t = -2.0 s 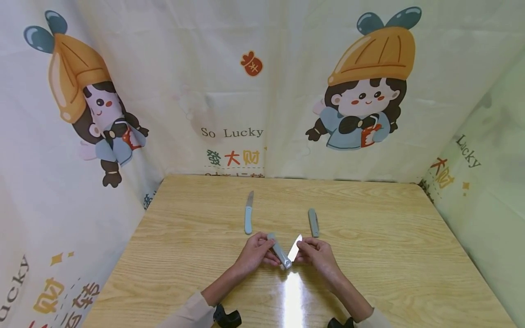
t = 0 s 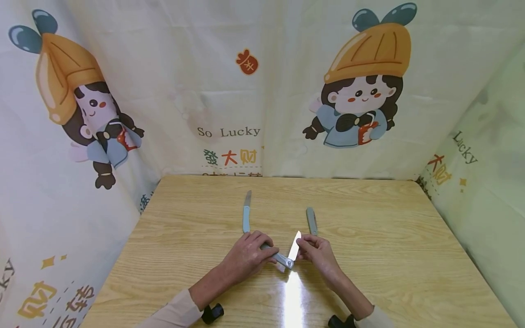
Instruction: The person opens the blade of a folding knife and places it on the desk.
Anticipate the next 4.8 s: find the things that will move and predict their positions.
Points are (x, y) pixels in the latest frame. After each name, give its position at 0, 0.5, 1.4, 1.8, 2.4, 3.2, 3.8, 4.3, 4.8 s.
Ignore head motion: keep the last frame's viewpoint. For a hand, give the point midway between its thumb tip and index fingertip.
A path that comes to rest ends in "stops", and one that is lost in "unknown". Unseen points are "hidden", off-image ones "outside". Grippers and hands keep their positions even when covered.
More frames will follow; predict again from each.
gray folding knife: (285, 261) (285, 259) (286, 257) (286, 257) (284, 257) (285, 254) (286, 249) (282, 229) (280, 209)
left hand: (278, 259) (277, 257) (276, 260) (275, 262) (275, 266) (276, 266) (275, 262) (278, 243) (281, 220)
right hand: (296, 243) (298, 243) (302, 241) (302, 243) (302, 243) (303, 242) (304, 238) (305, 233) (301, 240)

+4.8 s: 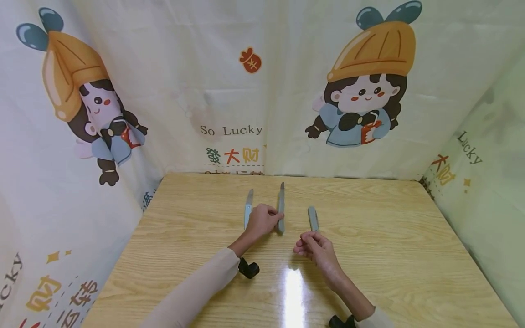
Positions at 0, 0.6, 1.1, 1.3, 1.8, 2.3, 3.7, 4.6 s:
gray folding knife: (313, 220) (313, 220) (313, 220) (313, 220) (313, 220) (314, 221) (305, 229) (293, 245)
left hand: (283, 218) (280, 220) (279, 218) (277, 216) (279, 223) (284, 232) (286, 235) (293, 242)
right hand: (303, 239) (304, 239) (309, 233) (313, 224) (314, 215) (312, 221) (302, 229) (289, 246)

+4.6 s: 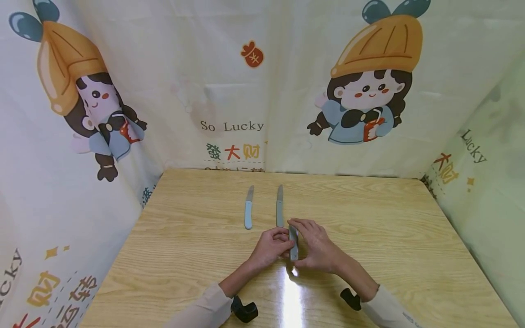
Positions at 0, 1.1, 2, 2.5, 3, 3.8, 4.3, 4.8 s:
gray folding knife: (294, 243) (291, 243) (291, 245) (290, 245) (290, 246) (289, 250) (290, 252) (293, 260)
left hand: (294, 240) (292, 241) (291, 244) (290, 244) (289, 244) (287, 244) (289, 242) (289, 252)
right hand: (290, 245) (297, 234) (294, 243) stops

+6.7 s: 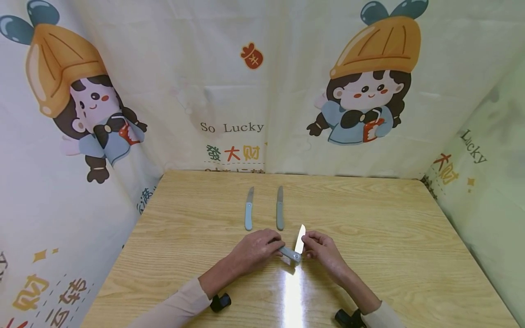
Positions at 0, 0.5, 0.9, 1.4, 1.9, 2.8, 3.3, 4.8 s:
gray folding knife: (292, 255) (291, 253) (291, 251) (291, 249) (292, 248) (292, 248) (291, 244) (305, 209)
right hand: (302, 241) (304, 241) (306, 241) (308, 242) (310, 242) (311, 244) (307, 242) (305, 208)

